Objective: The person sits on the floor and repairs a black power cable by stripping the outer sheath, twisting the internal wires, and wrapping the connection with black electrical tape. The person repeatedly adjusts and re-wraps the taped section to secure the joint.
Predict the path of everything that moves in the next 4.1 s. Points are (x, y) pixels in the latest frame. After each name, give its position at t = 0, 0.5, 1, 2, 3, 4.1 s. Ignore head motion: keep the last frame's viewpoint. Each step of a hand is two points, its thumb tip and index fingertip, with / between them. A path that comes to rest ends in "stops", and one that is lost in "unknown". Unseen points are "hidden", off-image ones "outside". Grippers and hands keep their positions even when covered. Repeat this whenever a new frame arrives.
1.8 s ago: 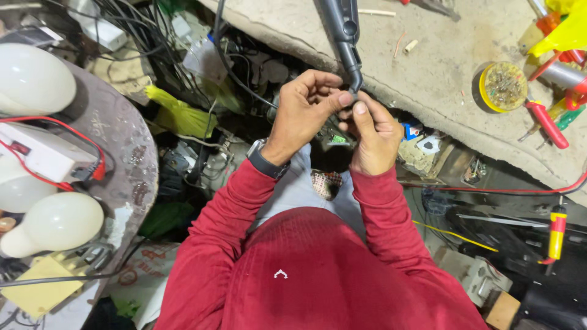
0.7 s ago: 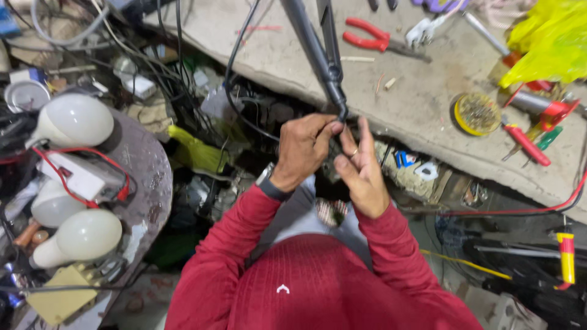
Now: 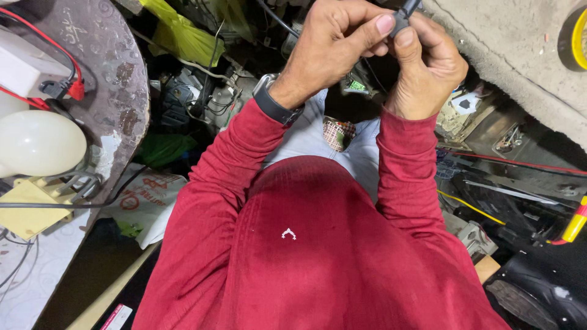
black hair straightener: (412, 5) (407, 2) (401, 1) outside outside outside
black power cable: (275, 16) (273, 19) (280, 18) (274, 18) (269, 17) (275, 3)
left hand: (390, 19)/(401, 24) (379, 17)/outside (388, 30)/(378, 7) (380, 26)/(395, 29) (380, 27)/(384, 1) (391, 14)/(396, 4)
right hand: (404, 32)/(407, 18) (405, 33)/(404, 21) (403, 32)/(418, 10) (400, 20)/outside (392, 16)/(413, 3) (411, 24)/(397, 19)

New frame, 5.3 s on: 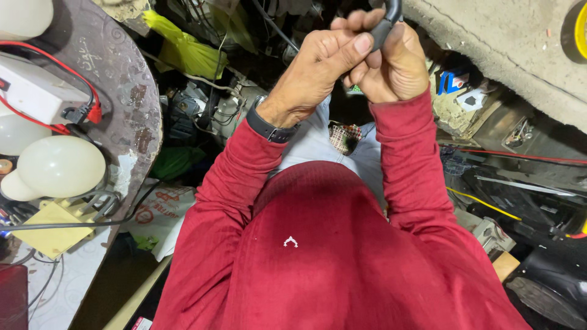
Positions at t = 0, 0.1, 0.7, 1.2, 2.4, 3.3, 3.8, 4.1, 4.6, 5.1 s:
black hair straightener: (393, 7) (395, 8) (385, 5) (386, 6) (381, 9) hidden hidden (381, 10) (387, 11) (386, 6)
black power cable: (273, 26) (272, 25) (259, 27) (261, 29) (257, 30) (247, 40) (249, 35) (256, 34) (255, 32) (252, 28)
left hand: (366, 41)/(374, 67) (367, 45)/(374, 68) (343, 32)/(367, 38) (366, 48)/(365, 33) (369, 47)/(366, 48) (354, 43)/(355, 40) (340, 33)/(349, 15) (361, 30)/(368, 54) (361, 22)/(364, 61) (360, 38)/(365, 23)
right hand: (407, 30)/(368, 21) (405, 37)/(370, 34) (394, 26)/(360, 16) (384, 27)/(361, 21) (390, 37)/(374, 26) (382, 27)/(365, 16) (385, 47)/(384, 11) (386, 41)/(419, 12) (395, 29)/(380, 12) (430, 29)/(388, 7)

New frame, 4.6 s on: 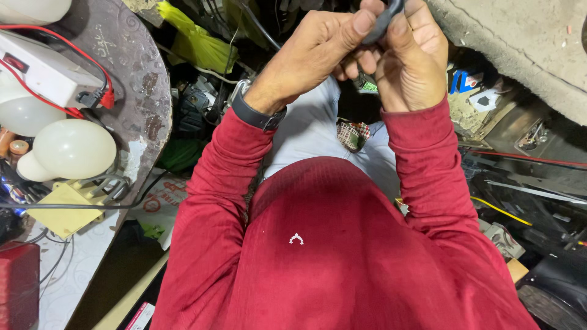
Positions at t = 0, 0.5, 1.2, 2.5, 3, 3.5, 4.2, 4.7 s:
black hair straightener: (396, 5) outside outside outside outside outside outside outside
black power cable: (260, 26) (257, 21) (252, 18) outside outside (220, 24) (233, 25) (237, 29)
left hand: (368, 16)/(371, 57) (366, 33)/(373, 17) (364, 38)/(356, 23) (330, 32)/outside (333, 8)/outside (318, 10)/outside (328, 18)/(327, 3) (323, 15)/(339, 21)
right hand: (404, 24)/(389, 6) (440, 24)/(398, 1) (430, 13)/(357, 13) outside outside unknown

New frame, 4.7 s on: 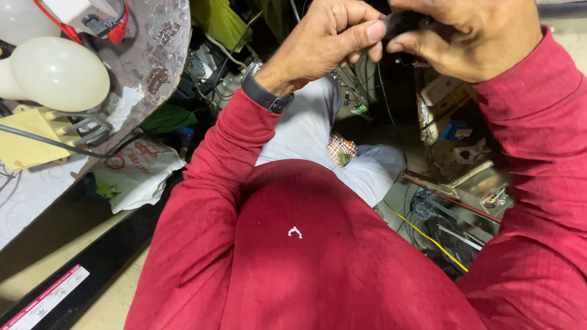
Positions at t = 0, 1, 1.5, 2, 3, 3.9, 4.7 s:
black hair straightener: (555, 11) (547, 18) (445, 32) (444, 35) outside outside outside
black power cable: (295, 11) (301, 15) (295, 18) (298, 18) outside outside outside
left hand: (379, 27)/(387, 39) (385, 35)/(394, 45) (380, 31)/(397, 34) (383, 33)/(393, 44) (385, 23)/(390, 42) (383, 35)/(396, 23) (375, 49)/(376, 6)
right hand: (408, 34)/(410, 8) (407, 46)/(406, 27) (405, 53)/(411, 14) (405, 56)/(412, 22) (406, 40)/(411, 13) (401, 44)/(403, 14) (392, 58)/(389, 5)

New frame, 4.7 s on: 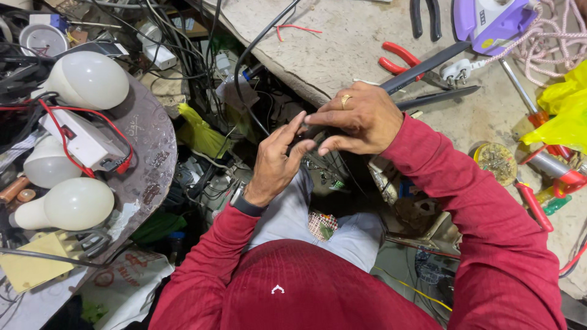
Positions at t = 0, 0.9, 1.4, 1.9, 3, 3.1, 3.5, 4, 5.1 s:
black hair straightener: (408, 81) (400, 88) (404, 85) (406, 85) (411, 85) (411, 86) (410, 85) (409, 85) (415, 111)
black power cable: (238, 66) (236, 74) (239, 68) (239, 68) (246, 64) (247, 64) (243, 66) (243, 69) (255, 131)
left hand: (312, 144)/(305, 120) (307, 144)/(302, 135) (308, 146)/(305, 125) (301, 139)/(313, 143) (318, 143)/(317, 125) (319, 146)/(315, 118) (319, 141)/(319, 132) (313, 134)/(324, 133) (322, 142)/(319, 128)
right hand: (322, 149)/(310, 121) (320, 146)/(312, 127) (318, 146)/(311, 127) (317, 150)/(305, 127) (328, 145)/(318, 129) (330, 146)/(317, 124) (329, 145)/(319, 131) (327, 142)/(321, 131) (339, 140)/(338, 125)

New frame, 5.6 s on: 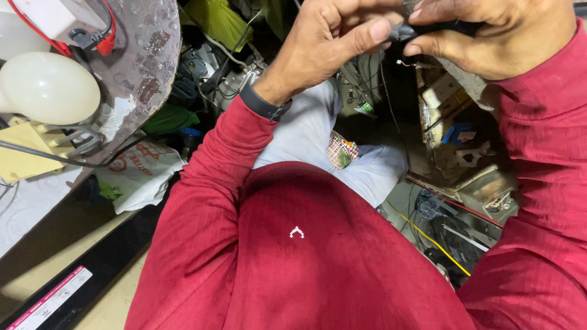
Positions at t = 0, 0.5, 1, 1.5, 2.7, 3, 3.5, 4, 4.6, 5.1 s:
black hair straightener: (454, 27) (457, 25) (456, 28) (457, 39) outside outside outside outside outside outside
black power cable: (298, 5) (298, 7) (298, 8) (300, 5) outside outside outside outside outside outside
left hand: (382, 29)/(397, 18) (388, 32)/(401, 30) (391, 36)/(400, 39) (388, 32)/(404, 26) (393, 35)/outside (394, 32)/outside (395, 18)/outside (386, 26)/outside (380, 20)/outside outside
right hand: (420, 52)/(427, 22) (417, 54)/(420, 17) (413, 52)/(421, 16) (415, 54)/(419, 27) (410, 36)/(418, 9) (411, 35)/outside (401, 27)/outside outside (409, 9)/outside outside

